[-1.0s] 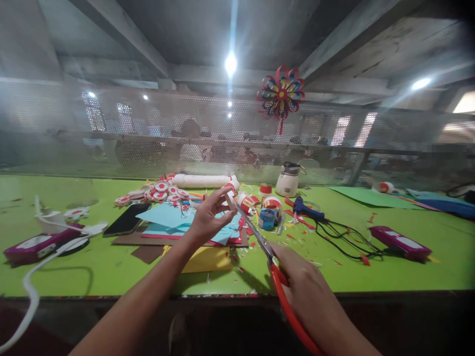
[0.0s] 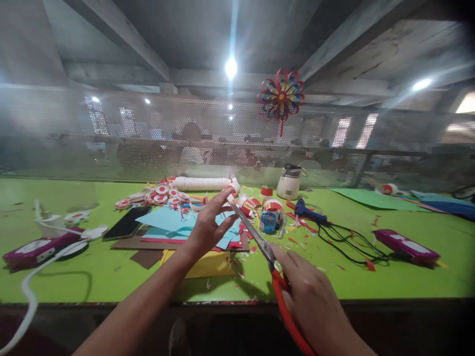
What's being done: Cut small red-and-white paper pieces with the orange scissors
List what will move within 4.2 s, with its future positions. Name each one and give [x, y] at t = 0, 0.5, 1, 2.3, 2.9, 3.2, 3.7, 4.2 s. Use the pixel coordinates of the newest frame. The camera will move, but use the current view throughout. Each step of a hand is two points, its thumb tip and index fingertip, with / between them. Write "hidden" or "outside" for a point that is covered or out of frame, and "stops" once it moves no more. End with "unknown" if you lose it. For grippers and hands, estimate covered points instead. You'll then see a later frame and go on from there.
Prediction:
orange-handled scissors: [276, 269] [276, 268] [277, 268] [288, 264] [280, 253] [279, 248] [285, 258] [285, 258]
round white-and-red paper piece: [232, 202] [231, 202] [232, 202] [232, 205] [231, 206] [230, 205] [232, 206] [245, 214]
left hand: [234, 217]/[233, 190] [236, 218]/[234, 191] [235, 217]/[234, 192] [236, 218]/[234, 193] [231, 208]/[233, 198] [234, 213]/[233, 194] [238, 216]/[231, 198] [243, 226]/[240, 204]
right hand: [286, 281]/[266, 246] [284, 277]/[267, 245] [283, 276]/[268, 246] [278, 269]/[269, 263] [280, 256]/[275, 242] [280, 251]/[274, 237] [245, 213]/[239, 212] [250, 208]/[245, 210]

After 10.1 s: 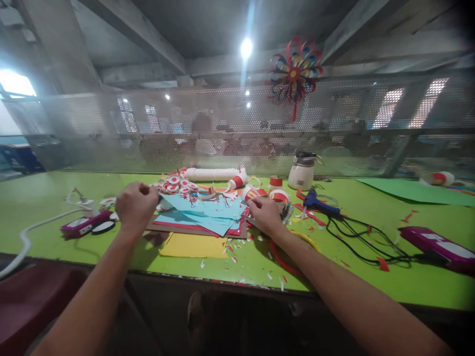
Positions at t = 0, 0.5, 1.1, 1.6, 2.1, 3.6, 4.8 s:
left hand: [159, 186]/[156, 192] [230, 205]/[229, 209] [241, 224]/[245, 215] [233, 223]/[239, 217] [232, 222]/[232, 222] [235, 216]/[237, 216] [238, 215]/[238, 215]
right hand: [247, 202]/[247, 197] [263, 185]/[256, 197] [253, 211]/[253, 206] [270, 233]/[272, 228] [279, 230]/[286, 231] [249, 221]/[248, 219] [249, 210]/[244, 207]

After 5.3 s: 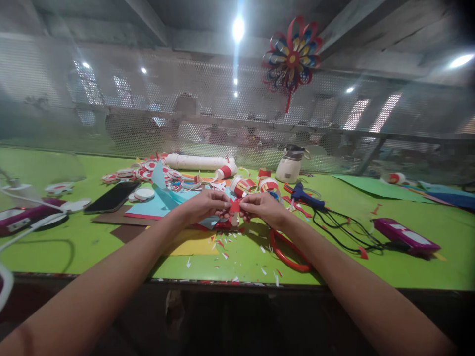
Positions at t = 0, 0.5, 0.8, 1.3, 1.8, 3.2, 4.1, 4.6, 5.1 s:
left hand: [231, 208]/[231, 207] [230, 204]/[232, 208] [230, 205]/[231, 209] [230, 204]/[231, 210] [230, 205]/[231, 208] [227, 206]/[225, 212] [229, 217]/[220, 222] [228, 219]/[223, 224] [226, 220]/[223, 224]
right hand: [239, 205]/[241, 211] [241, 204]/[244, 209] [241, 204]/[241, 208] [241, 206]/[240, 208] [240, 207]/[239, 210] [261, 184]/[261, 180] [276, 175]/[276, 172] [204, 171]/[205, 168] [213, 169]/[213, 167]

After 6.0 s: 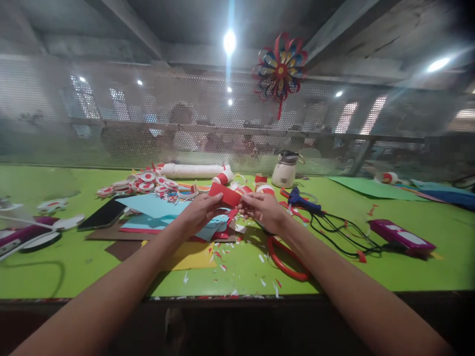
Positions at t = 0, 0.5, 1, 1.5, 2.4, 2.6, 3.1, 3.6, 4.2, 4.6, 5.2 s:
orange-handled scissors: [276, 245] [276, 245] [276, 245] [274, 239] [281, 234] [288, 231] [268, 232] [262, 228] [255, 223] [255, 224] [258, 225]
small red paper piece: [226, 195] [226, 201] [229, 199] [217, 191] [219, 188] [217, 188] [217, 183] [223, 184] stops
left hand: [225, 196]/[232, 199] [227, 200]/[232, 205] [230, 207]/[228, 207] [215, 194]/[211, 194] [215, 196]/[215, 188] [213, 191]/[210, 191] [212, 189]/[210, 190] [217, 191]/[216, 194] stops
right hand: [243, 198]/[241, 202] [236, 206]/[239, 214] [232, 211]/[237, 222] [260, 227]/[266, 234] [293, 251]/[279, 232] [298, 252]/[283, 237] [251, 241]/[257, 231] unknown

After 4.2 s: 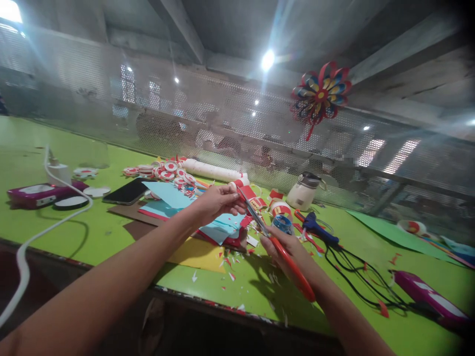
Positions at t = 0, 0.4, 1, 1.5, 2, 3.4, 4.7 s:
orange-handled scissors: [272, 238] [272, 240] [275, 242] [275, 244] [274, 242] [276, 243] [279, 205]
small red paper piece: [245, 192] [246, 192] [248, 191] [251, 190] [254, 188] [238, 177] [257, 209]
left hand: [241, 197]/[242, 199] [243, 196]/[241, 198] [245, 195]/[242, 198] [245, 196]/[245, 199] [245, 197]/[246, 198] [233, 182]/[233, 183] [254, 213]/[251, 213]
right hand: [261, 240]/[256, 232] [261, 241]/[257, 235] [263, 243]/[259, 232] [263, 243]/[258, 235] [262, 246]/[259, 232] [263, 246]/[261, 233] [262, 205]/[266, 193]

